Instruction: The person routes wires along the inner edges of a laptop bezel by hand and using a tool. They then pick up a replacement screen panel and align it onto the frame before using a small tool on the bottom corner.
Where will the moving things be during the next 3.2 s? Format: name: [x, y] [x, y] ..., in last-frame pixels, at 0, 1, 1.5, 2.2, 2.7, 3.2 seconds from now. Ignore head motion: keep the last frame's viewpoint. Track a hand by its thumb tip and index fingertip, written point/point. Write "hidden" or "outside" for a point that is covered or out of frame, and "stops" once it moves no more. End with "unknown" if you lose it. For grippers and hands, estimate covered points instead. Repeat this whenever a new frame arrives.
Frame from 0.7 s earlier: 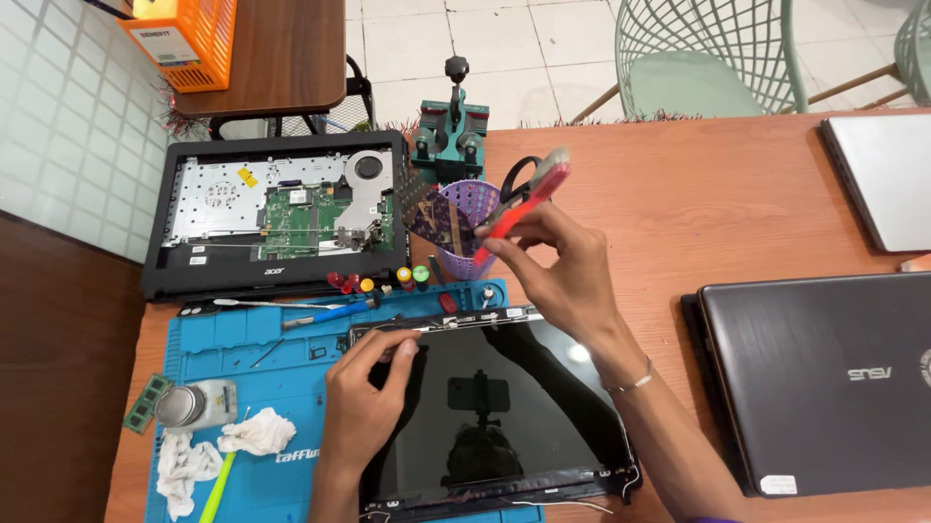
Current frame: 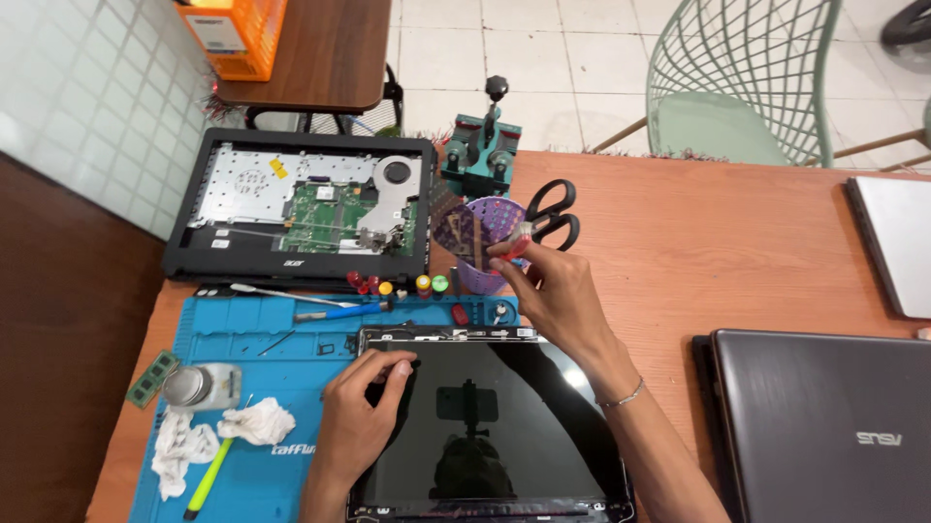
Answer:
red utility knife: [515, 245] [463, 251] stops
crumpled white tissue: [259, 421] [259, 421] [267, 388] [189, 424] [181, 427] [181, 427]
lime green screwdriver: [211, 472] [211, 472] [211, 472] [211, 472] [208, 427] [237, 423]
left hand: [406, 366]/[409, 357] [328, 399]/[325, 391] [249, 423]/[234, 389] [211, 442]/[183, 446] [239, 441]/[216, 427] [259, 428]/[249, 424]
right hand: [494, 265]/[493, 253] [468, 341]/[468, 327] [393, 385]/[389, 372] [378, 394]/[373, 380] [379, 394]/[373, 381] [390, 395]/[387, 377]

